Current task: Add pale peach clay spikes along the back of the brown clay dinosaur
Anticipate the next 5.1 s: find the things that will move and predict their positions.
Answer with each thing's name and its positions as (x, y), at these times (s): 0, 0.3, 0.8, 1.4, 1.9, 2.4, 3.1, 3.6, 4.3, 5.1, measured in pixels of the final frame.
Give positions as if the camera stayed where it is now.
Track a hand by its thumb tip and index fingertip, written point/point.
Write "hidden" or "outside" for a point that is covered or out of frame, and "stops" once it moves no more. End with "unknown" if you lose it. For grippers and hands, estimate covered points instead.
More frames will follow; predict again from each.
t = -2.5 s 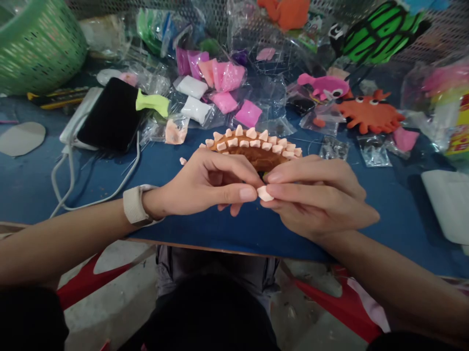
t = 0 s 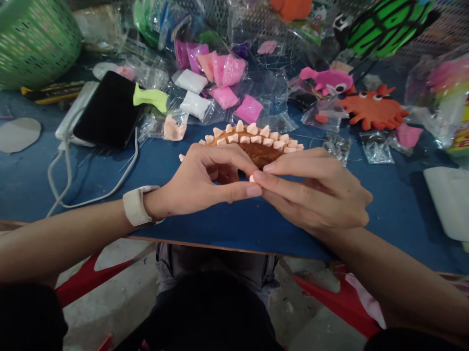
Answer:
small pale peach clay spike: (253, 179) (253, 176) (256, 175) (262, 198) (261, 200) (262, 196) (263, 193) (261, 195) (260, 192) (263, 186)
left hand: (270, 204)/(259, 185) (269, 197)/(262, 187) (269, 192)/(260, 183) (266, 194)/(263, 196) (267, 206)/(258, 200) (270, 212)/(258, 201) (270, 209)/(258, 199) (264, 208)/(258, 197) (264, 207)/(257, 198) (269, 191)/(259, 193)
right hand: (250, 176)/(249, 181) (250, 175)/(254, 176) (253, 175)/(255, 174) (253, 193)/(257, 189) (254, 199)/(256, 190) (254, 197)/(257, 184) (254, 191)/(255, 184) (252, 193)/(247, 179) (250, 189)/(247, 194) (248, 187)/(253, 172)

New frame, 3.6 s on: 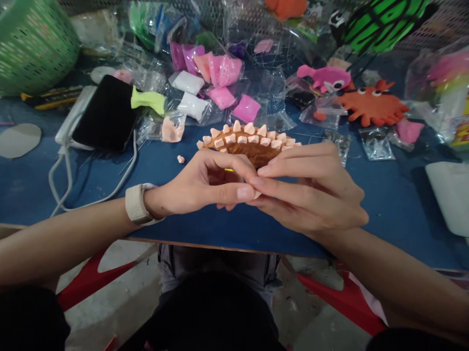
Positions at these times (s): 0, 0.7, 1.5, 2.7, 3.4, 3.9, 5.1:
small pale peach clay spike: (257, 194) (256, 192) (259, 185) (261, 184) (260, 189) (261, 191) (259, 201)
left hand: (260, 208)/(255, 196) (260, 207)/(254, 197) (265, 191)/(256, 192) (263, 193)/(257, 190) (262, 206)/(250, 193) stops
right hand: (249, 193)/(244, 179) (246, 189)/(243, 194) (245, 186)/(249, 172) (252, 190)/(258, 174) (252, 195)/(252, 178) (243, 195)/(252, 178) (245, 201)/(245, 192)

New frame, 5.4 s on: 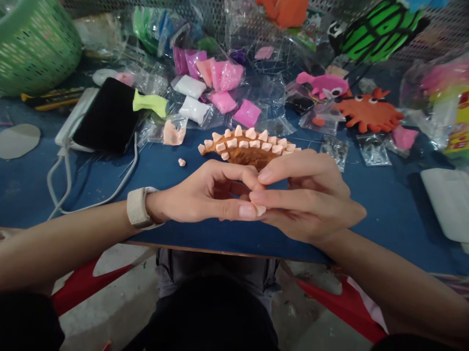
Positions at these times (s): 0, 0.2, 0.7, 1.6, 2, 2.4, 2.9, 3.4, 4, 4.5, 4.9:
small pale peach clay spike: (261, 210) (260, 210) (261, 209) (258, 207) (261, 207) (263, 208) (264, 212) (263, 188) (258, 187) (260, 181) (264, 189)
left hand: (265, 221)/(257, 212) (265, 219)/(257, 214) (266, 218)/(257, 213) (268, 220)/(252, 215) (265, 220)/(255, 209) (264, 220)/(259, 209) (264, 218)/(255, 213) (264, 189)/(267, 188) (261, 182)/(257, 195) (257, 176)/(259, 191) (261, 184)/(267, 191)
right hand: (248, 208)/(248, 200) (249, 206)/(246, 198) (248, 210)/(250, 200) (251, 220)/(251, 203) (254, 216)/(253, 202) (252, 221)/(254, 203) (252, 223)/(256, 208) (247, 190)/(259, 184) (252, 185)/(250, 186) (250, 182)/(252, 178) (255, 191)/(254, 181)

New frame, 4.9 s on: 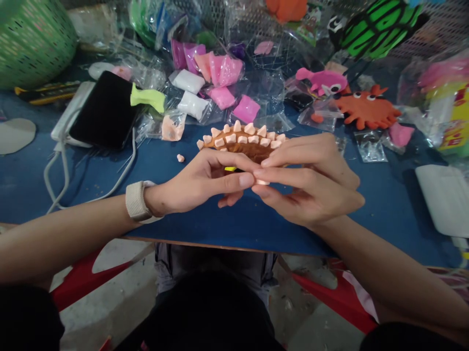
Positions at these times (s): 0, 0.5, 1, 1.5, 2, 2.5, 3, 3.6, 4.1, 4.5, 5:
small pale peach clay spike: (262, 182) (260, 189) (258, 192) (253, 187) (258, 178) (257, 181) (256, 194) (256, 192) (256, 182) stops
left hand: (260, 177)/(265, 185) (264, 188)/(254, 193) (260, 187)/(258, 193) (261, 196)/(256, 191) (257, 173)/(252, 181) (261, 195)/(250, 185) (259, 202)/(245, 194) (260, 204)/(253, 192) (260, 203)/(256, 187) (263, 208)/(253, 188) (261, 207)/(255, 189)
right hand: (253, 184)/(253, 174) (255, 197)/(252, 180) (259, 193)/(254, 189) (255, 193)/(252, 186) (254, 180)/(254, 174) (252, 185)/(251, 173) (250, 196)/(249, 190) (252, 191)/(250, 186) (250, 184)/(250, 181) (254, 184)/(253, 178) (251, 181)/(248, 183)

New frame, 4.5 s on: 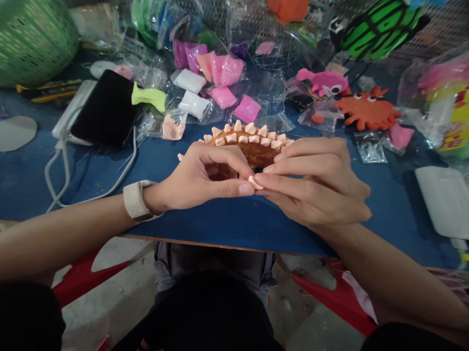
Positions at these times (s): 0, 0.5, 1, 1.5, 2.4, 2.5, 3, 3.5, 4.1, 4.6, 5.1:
left hand: (263, 207)/(253, 188) (261, 206)/(255, 188) (259, 208)/(254, 192) (261, 207)/(253, 190) (259, 189)/(251, 192) (262, 198)/(250, 194) (264, 202)/(249, 194) (262, 177)/(247, 185) (266, 193)/(249, 185) (267, 197)/(250, 188) (269, 200)/(251, 193)
right hand: (254, 183)/(253, 178) (251, 180)/(248, 182) (248, 183)/(244, 192) (251, 189)/(249, 182) (255, 179)/(258, 170) (254, 183)/(255, 179) (253, 187)/(255, 186) (252, 182)/(256, 174) (253, 187)/(254, 173) (262, 187)/(256, 187) (248, 186)/(245, 189)

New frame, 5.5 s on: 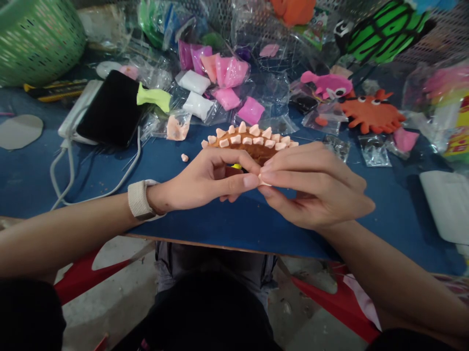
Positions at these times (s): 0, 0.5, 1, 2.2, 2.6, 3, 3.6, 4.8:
small pale peach clay spike: (265, 182) (254, 186) (264, 178) (232, 158) (235, 153) (233, 154) (233, 153) (236, 151)
left hand: (269, 186)/(259, 185) (265, 175)/(244, 192) (274, 184)/(252, 194) (253, 233)/(235, 227) (253, 233)/(235, 227) (254, 233)/(235, 227) (254, 233)/(235, 229) (251, 231)/(234, 225)
right hand: (260, 185)/(256, 183) (257, 188)/(253, 187) (256, 185)/(257, 176) (239, 163)/(235, 169) (241, 158)/(238, 159) (238, 157)/(235, 162) (238, 156)/(234, 158) (243, 154)/(238, 157)

